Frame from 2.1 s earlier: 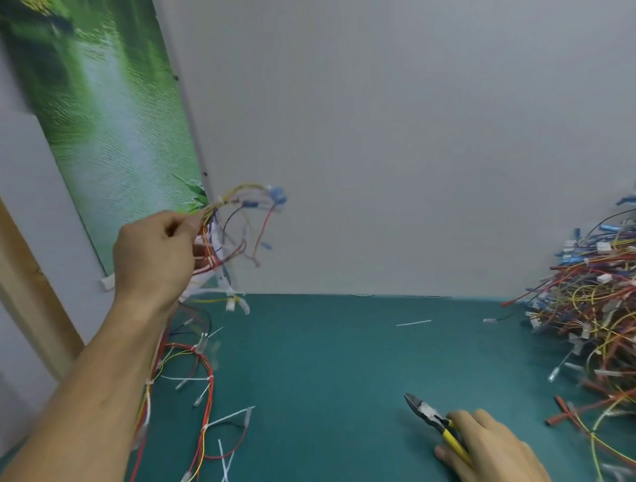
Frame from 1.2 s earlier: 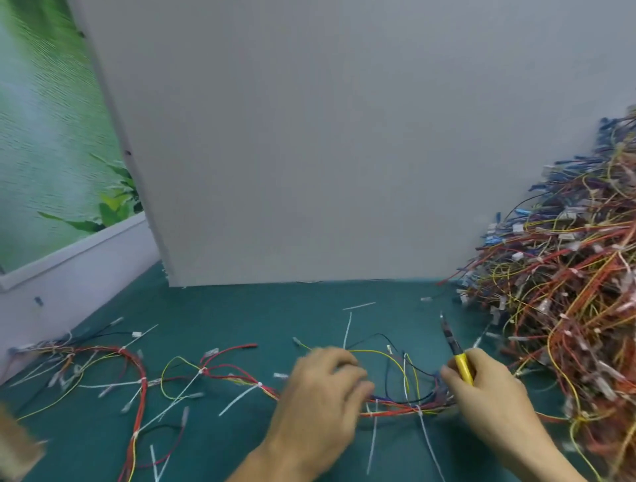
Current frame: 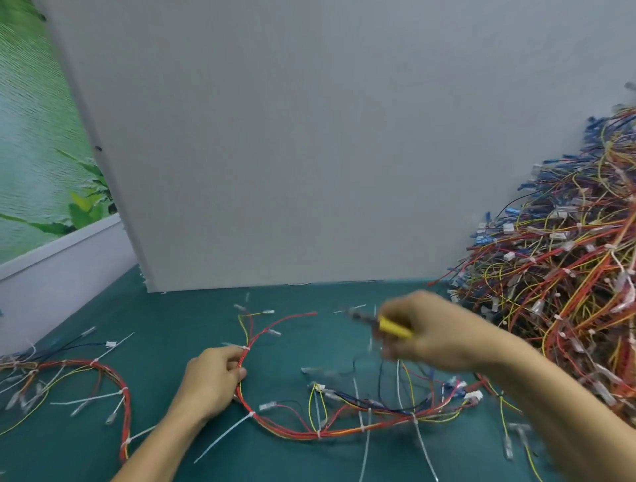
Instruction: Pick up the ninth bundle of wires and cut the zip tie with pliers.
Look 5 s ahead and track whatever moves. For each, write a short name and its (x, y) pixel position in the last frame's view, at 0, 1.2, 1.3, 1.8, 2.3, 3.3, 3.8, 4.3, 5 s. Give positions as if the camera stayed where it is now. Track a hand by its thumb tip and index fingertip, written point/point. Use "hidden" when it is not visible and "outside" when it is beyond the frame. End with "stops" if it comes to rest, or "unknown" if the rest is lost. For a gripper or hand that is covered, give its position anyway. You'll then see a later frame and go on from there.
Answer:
red and yellow wire bundle: (318, 433) (346, 414) (345, 402) (345, 405) (322, 409) (318, 424) (318, 423) (314, 424) (333, 423)
yellow-handled pliers: (393, 327) (424, 399) (425, 388) (412, 388) (413, 384) (461, 432) (452, 436) stops
left hand: (240, 374)/(252, 369) (370, 411)/(369, 405) (364, 390)/(370, 394) (347, 394)/(360, 386) (388, 432)/(400, 429) (390, 408)/(392, 415) (394, 409)/(394, 413) (383, 400)/(383, 406) (360, 433)/(351, 410)
right hand: (378, 351)/(382, 343) (421, 425)/(423, 401) (415, 403)/(422, 390) (404, 416)/(415, 397) (413, 414)/(413, 397) (462, 415)/(449, 404) (456, 421)/(448, 412) (459, 428)/(454, 425) (452, 426)/(444, 418)

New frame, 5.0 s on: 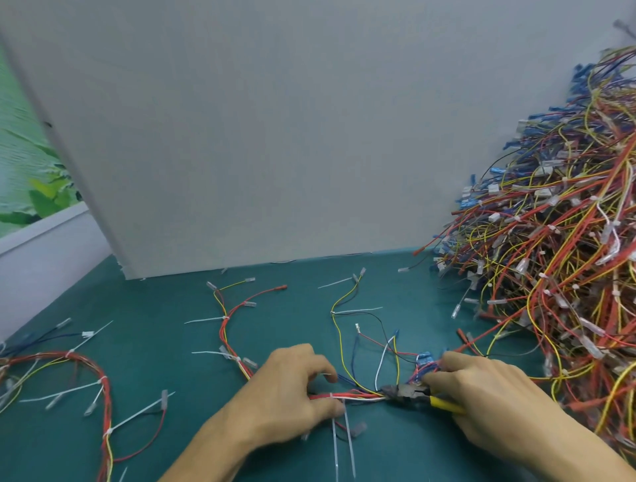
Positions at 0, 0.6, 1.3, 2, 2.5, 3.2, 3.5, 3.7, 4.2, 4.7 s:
red and yellow wire bundle: (318, 396) (320, 393) (324, 397) (319, 404) (318, 405) (317, 406) (318, 406) (318, 406) (321, 398) (331, 390)
yellow-handled pliers: (433, 400) (360, 376) (373, 367) (402, 399) (393, 406) (390, 404) (390, 403) (390, 405) (370, 376) (379, 369)
left hand: (345, 403)/(337, 381) (350, 373)/(361, 393) (351, 409)/(363, 394) (333, 373)/(336, 387) (334, 374)/(336, 387) (335, 376)/(337, 388) (335, 376)/(337, 388) (334, 374)/(336, 388) (325, 379)/(334, 370) (334, 400)/(338, 393)
right hand: (438, 389)/(430, 382) (359, 384)/(353, 367) (358, 402)/(363, 375) (411, 388)/(403, 380) (409, 397)/(401, 394) (405, 393)/(397, 391) (408, 390)/(395, 391) (406, 392)/(393, 393) (359, 388)/(373, 378) (373, 379)/(380, 376)

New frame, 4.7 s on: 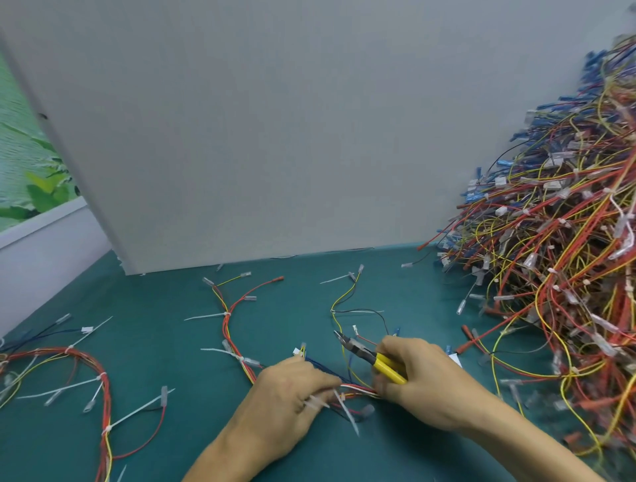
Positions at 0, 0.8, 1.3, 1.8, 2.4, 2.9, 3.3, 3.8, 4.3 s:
red and yellow wire bundle: (333, 388) (311, 401) (311, 402) (303, 407) (322, 413) (329, 385) (340, 379) (346, 429) (344, 427)
yellow-handled pliers: (383, 366) (382, 390) (380, 390) (370, 385) (399, 383) (357, 378) (371, 369) (373, 381) (399, 406)
white zip tie tails: (316, 403) (303, 365) (303, 366) (231, 310) (291, 394) (299, 376) (308, 425) (309, 419) (306, 396)
left hand: (336, 397)/(340, 391) (327, 368)/(320, 383) (327, 368)/(316, 387) (248, 309)/(240, 332) (302, 415)/(304, 390) (318, 370)/(339, 369) (322, 376)/(329, 367) (340, 414)/(329, 422) (333, 399)/(329, 422)
right hand: (377, 376)/(384, 373) (397, 374)/(382, 368) (422, 424)/(408, 404) (359, 385)/(364, 371) (386, 402)/(395, 382) (336, 393)/(341, 378) (345, 393)/(355, 383) (353, 403)/(366, 388) (407, 394)/(393, 383)

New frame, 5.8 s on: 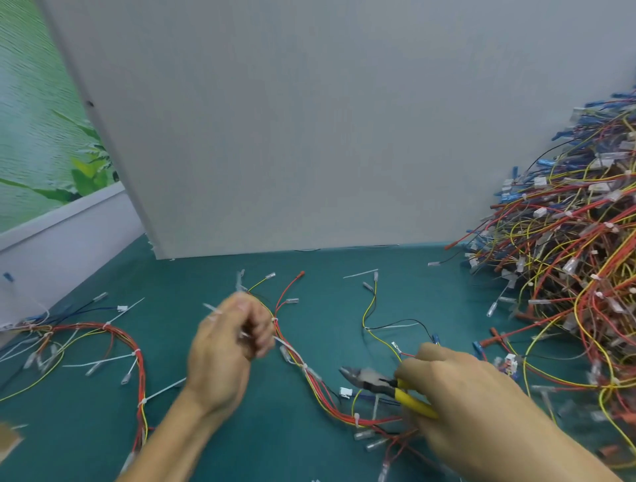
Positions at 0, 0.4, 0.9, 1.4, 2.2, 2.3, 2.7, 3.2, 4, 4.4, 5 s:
red and yellow wire bundle: (353, 419) (362, 445) (400, 473) (394, 461) (384, 460) (384, 459) (384, 456) (372, 450) (369, 424) (358, 434) (360, 439)
yellow-handled pliers: (402, 395) (382, 441) (423, 379) (402, 423) (391, 433) (391, 432) (389, 432) (384, 383) (323, 342) (339, 362) (326, 378)
white zip tie tails: (235, 313) (300, 372) (321, 404) (319, 371) (320, 373) (320, 373) (318, 369) (231, 315) (271, 377) (276, 349) (279, 347)
left hand: (251, 302)/(258, 328) (315, 386)/(324, 366) (353, 412)/(362, 405) (343, 386)/(340, 394) (347, 389)/(338, 397) (346, 390)/(338, 398) (345, 386)/(335, 393) (244, 315)/(260, 315) (291, 368)/(297, 357) (288, 345)/(280, 366) (291, 341)/(272, 359)
right hand: (389, 389)/(394, 375) (359, 436)/(367, 417) (408, 401)/(403, 378) (397, 433)/(402, 417) (389, 425)/(379, 400) (388, 424)/(378, 400) (391, 427)/(372, 398) (378, 390)/(383, 378) (312, 373)/(319, 355) (342, 364)/(341, 361) (321, 385)/(327, 372)

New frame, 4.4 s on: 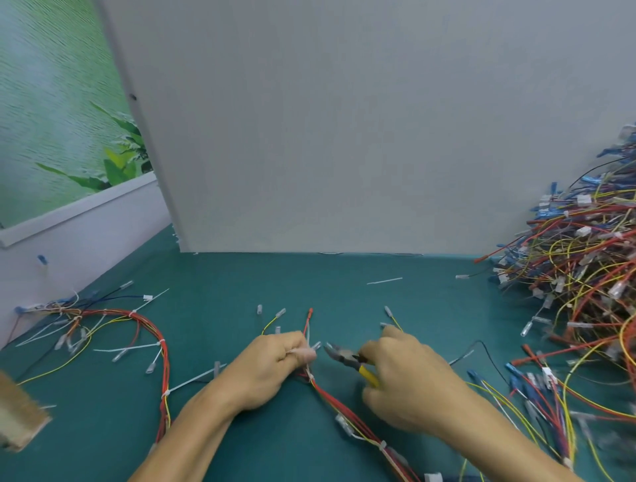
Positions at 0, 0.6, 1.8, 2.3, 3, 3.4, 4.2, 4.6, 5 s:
red and yellow wire bundle: (383, 447) (384, 452) (352, 421) (402, 478) (433, 451) (425, 452) (409, 474) stops
yellow-handled pliers: (366, 371) (353, 386) (348, 383) (442, 360) (452, 356) (461, 381) (470, 366) (454, 393) (454, 392)
white zip tie tails: (301, 352) (303, 350) (300, 345) (351, 329) (357, 349) (396, 397) (366, 367) stops
left hand: (313, 349)/(304, 369) (316, 345)/(297, 362) (306, 337)/(291, 359) (354, 334)/(367, 344) (383, 360)/(388, 355) (378, 343)/(401, 338) (398, 363)/(395, 380) (397, 360)/(393, 370) (393, 357)/(406, 374)
right hand: (369, 373)/(367, 370) (347, 392)/(354, 379) (345, 398)/(338, 379) (437, 374)/(445, 355) (418, 371)/(416, 361) (417, 365)/(411, 352) (466, 363)/(447, 356) (471, 384)/(447, 381) (471, 384)/(450, 382)

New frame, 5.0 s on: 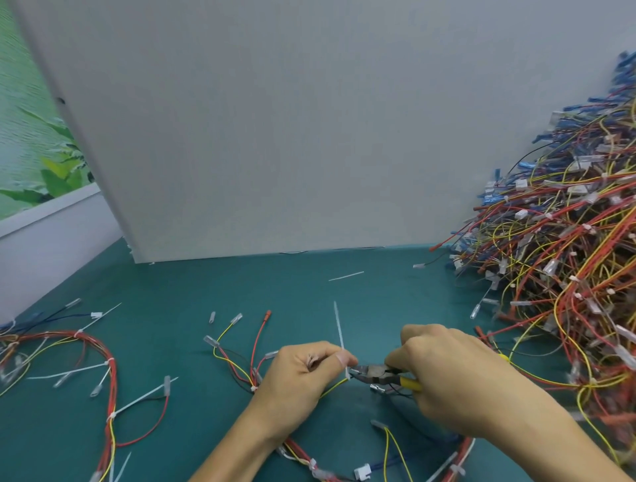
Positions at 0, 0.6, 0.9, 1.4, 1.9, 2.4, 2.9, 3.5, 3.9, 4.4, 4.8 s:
red and yellow wire bundle: (368, 467) (368, 471) (369, 469) outside outside outside (349, 433) (330, 323) (334, 324) (338, 333) (349, 341)
yellow-handled pliers: (405, 381) (396, 386) (397, 383) (395, 381) (434, 362) (476, 428) (436, 364) (429, 304) (431, 302) (429, 302) (415, 297)
white zip tie tails: (320, 364) (322, 368) (320, 364) (320, 351) (318, 454) hidden hidden hidden hidden hidden hidden
left hand: (347, 352)/(359, 368) (350, 360)/(359, 373) (350, 357)/(360, 367) (338, 344)/(349, 359) (333, 436)/(316, 472) outside (279, 376)/(275, 389) (257, 290)/(253, 285) (265, 287)/(258, 285) (287, 305)/(282, 291) (345, 309)/(345, 266)
right hand: (421, 371)/(402, 371) (414, 373)/(398, 379) (407, 370)/(398, 377) (405, 372)/(396, 376) (416, 366)/(440, 368) (441, 420)/(472, 429) (406, 360)/(423, 349) (395, 282)/(402, 279) (398, 279)/(403, 274) (390, 276)/(403, 277) (375, 279)/(380, 277)

